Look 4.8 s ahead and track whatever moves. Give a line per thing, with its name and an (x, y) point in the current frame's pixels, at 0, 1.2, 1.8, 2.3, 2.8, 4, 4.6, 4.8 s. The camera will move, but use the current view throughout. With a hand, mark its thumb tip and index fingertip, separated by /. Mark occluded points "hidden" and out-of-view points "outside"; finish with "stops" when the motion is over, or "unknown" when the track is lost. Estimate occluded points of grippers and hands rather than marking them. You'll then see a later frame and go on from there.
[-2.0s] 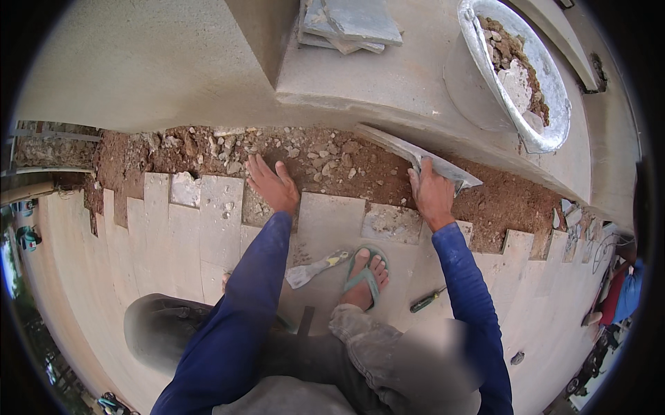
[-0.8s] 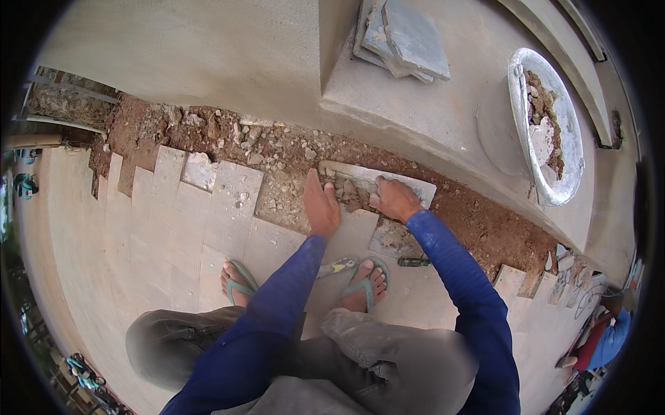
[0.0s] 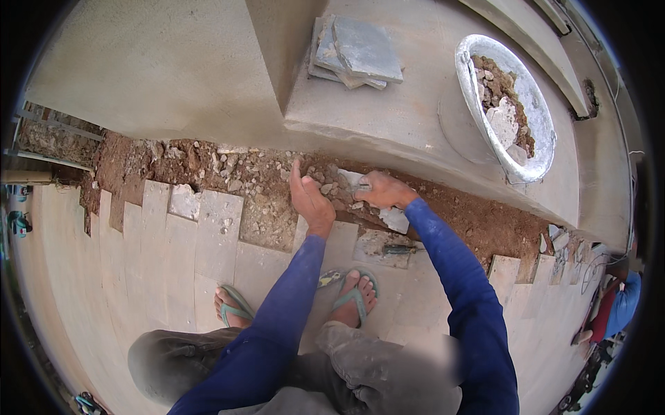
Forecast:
large metal plastering trowel: (364, 194) (587, 131) (603, 171) (471, 242) (421, 227) (410, 204) (371, 210) (323, 202)
green-handled screwdriver: (402, 250) (402, 250) (402, 250) (402, 250) (409, 292) (392, 300) stops
scoop of soil and rubble: (332, 186) (551, 82) hidden hidden hidden hidden hidden hidden
left hand: (306, 176)/(297, 161) (303, 190)/(293, 177) (362, 242)/(367, 213) (388, 270)/(396, 239) (399, 294)/(407, 288) (283, 220)/(266, 210) (238, 209)/(232, 198) (227, 233)/(228, 226)
right hand: (358, 196)/(368, 197) (572, 128)/(575, 132) (585, 210)/(604, 207) (465, 271)/(481, 258) (429, 238)/(432, 226) (412, 224)/(423, 212) (372, 237)/(382, 219) (334, 221)/(330, 204)

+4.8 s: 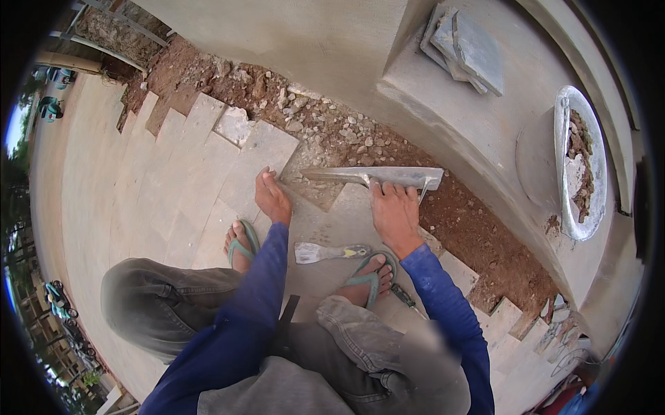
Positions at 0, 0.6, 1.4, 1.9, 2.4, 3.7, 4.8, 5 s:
large metal plastering trowel: (376, 176) (388, 159) (442, 292) stops
paint-stained putty knife: (332, 252) (332, 252) (332, 252) (323, 248) (297, 191) (301, 146) (305, 146) (288, 161)
left hand: (267, 172)/(269, 166) (284, 97)/(292, 96) (271, 122)/(269, 117) (246, 87)/(246, 79) (257, 92)/(259, 86) (159, 124)/(157, 119) (161, 116)/(159, 109) (163, 113)/(160, 107)
right hand: (380, 199)/(382, 182) (378, 190)/(376, 174) (447, 306)/(457, 302) (338, 260)/(342, 243) (289, 200)/(305, 197) (328, 145)/(315, 145) (337, 139)/(325, 139) (319, 156)/(309, 157)

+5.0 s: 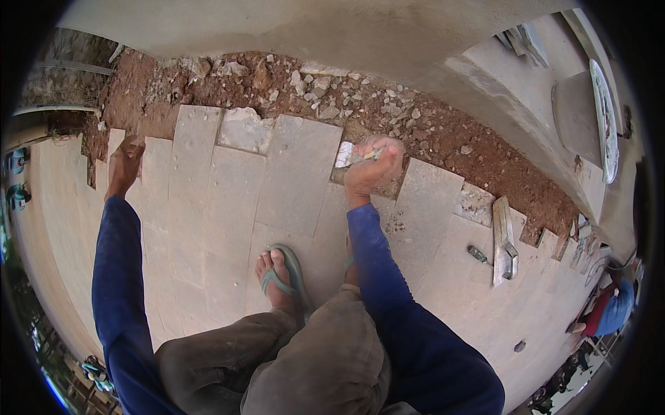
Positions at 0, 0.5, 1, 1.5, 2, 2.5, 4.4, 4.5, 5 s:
paint-stained putty knife: (357, 156) (364, 154) (343, 171) (354, 175) (351, 174) (437, 154) (393, 166) (394, 164) (391, 186)
left hand: (142, 145)/(134, 139) (137, 144)/(128, 136) (134, 149)/(126, 141) (138, 141)/(129, 133) (137, 136)/(126, 129) (148, 123)/(140, 114) (200, 101)/(188, 90) (202, 95)/(191, 83) (205, 97)/(194, 83)
right hand: (398, 143)/(379, 145) (397, 149)/(379, 148) (381, 159)/(362, 158) (385, 176)/(369, 167) (379, 177)/(364, 172) (484, 125)/(472, 134) (428, 148)/(414, 160) (427, 151)/(413, 160) (410, 182)/(404, 180)

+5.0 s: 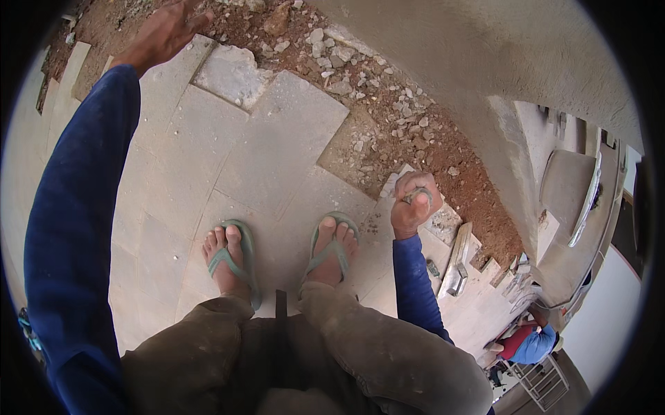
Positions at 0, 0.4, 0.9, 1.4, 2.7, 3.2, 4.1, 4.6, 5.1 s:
paint-stained putty knife: (405, 193) (409, 202) (415, 186) (402, 182) (412, 179) (392, 167) (400, 182) (389, 152) (398, 132)
left hand: (202, 14)/outside (215, 4)/outside (205, 11)/outside (205, 8)/outside (192, 3)/outside (195, 3)/outside outside (178, 1)/outside (167, 6)/outside
right hand: (427, 196)/(407, 185) (409, 214)/(399, 197) (457, 189)/(440, 180) (444, 181)/(407, 178) (455, 158)/(424, 171) (432, 141)/(401, 153) (435, 191)/(393, 181) (438, 142)/(393, 142) (451, 119)/(412, 118)

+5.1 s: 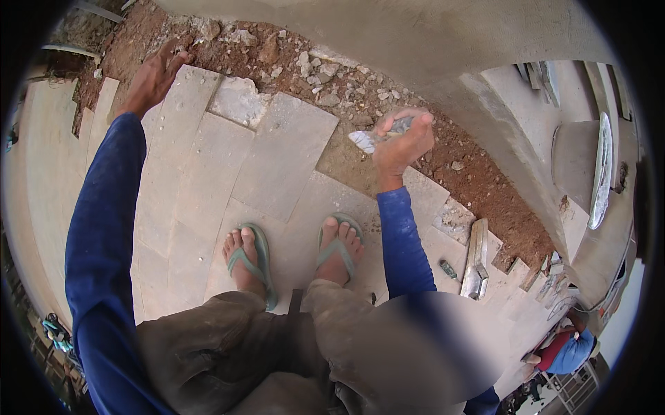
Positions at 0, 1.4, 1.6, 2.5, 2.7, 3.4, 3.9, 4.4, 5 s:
paint-stained putty knife: (379, 134) (381, 140) (436, 114) (415, 236) (415, 242) (415, 261) (426, 155) (439, 167) (445, 168)
left hand: (183, 53)/(176, 39) (255, 73)/(251, 52) (342, 115)/(339, 102) (356, 138)/(355, 133) (350, 140)/(361, 129) (354, 144)/(366, 134) (339, 118)/(345, 99) (351, 152)/(358, 128) (353, 143)/(361, 127)
right hand: (424, 112)/(394, 119) (420, 109)/(401, 115) (476, 96)/(458, 97) (459, 200)/(439, 204) (471, 232)/(443, 227) (463, 262)/(442, 261) (468, 140)/(453, 147) (482, 153)/(469, 163) (484, 155)/(471, 161)

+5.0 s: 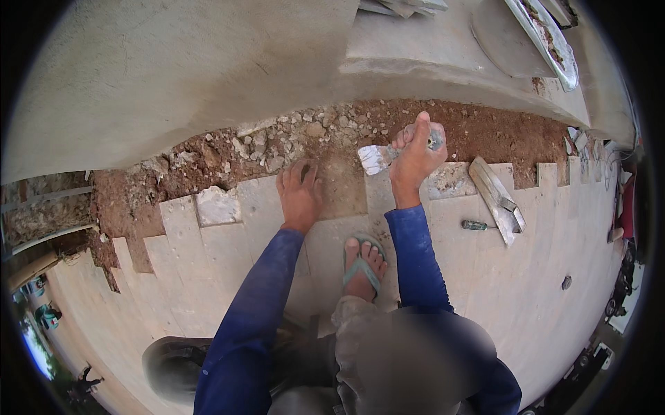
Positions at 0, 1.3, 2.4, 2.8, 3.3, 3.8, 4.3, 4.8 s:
paint-stained putty knife: (392, 154) (362, 150) (393, 141) (451, 219) (436, 230) (425, 253) (442, 274) (387, 219)
small brown mortar chunk: (308, 171) (318, 168) (324, 165) (328, 162) hidden hidden hidden hidden
left hand: (319, 182)/(315, 166) (315, 181)/(310, 161) (337, 164)/(326, 160) (341, 170)/(331, 159) (400, 130)/(383, 119) (552, 68)/(538, 52) (244, 160)/(242, 156) (309, 170)/(283, 156)
right hand: (416, 115)/(411, 129) (365, 107)/(367, 122) (413, 92)/(411, 105) (477, 184)/(474, 197) (457, 197)/(451, 205) (447, 224)/(452, 228) (467, 259)/(465, 264) (398, 189)/(399, 195)

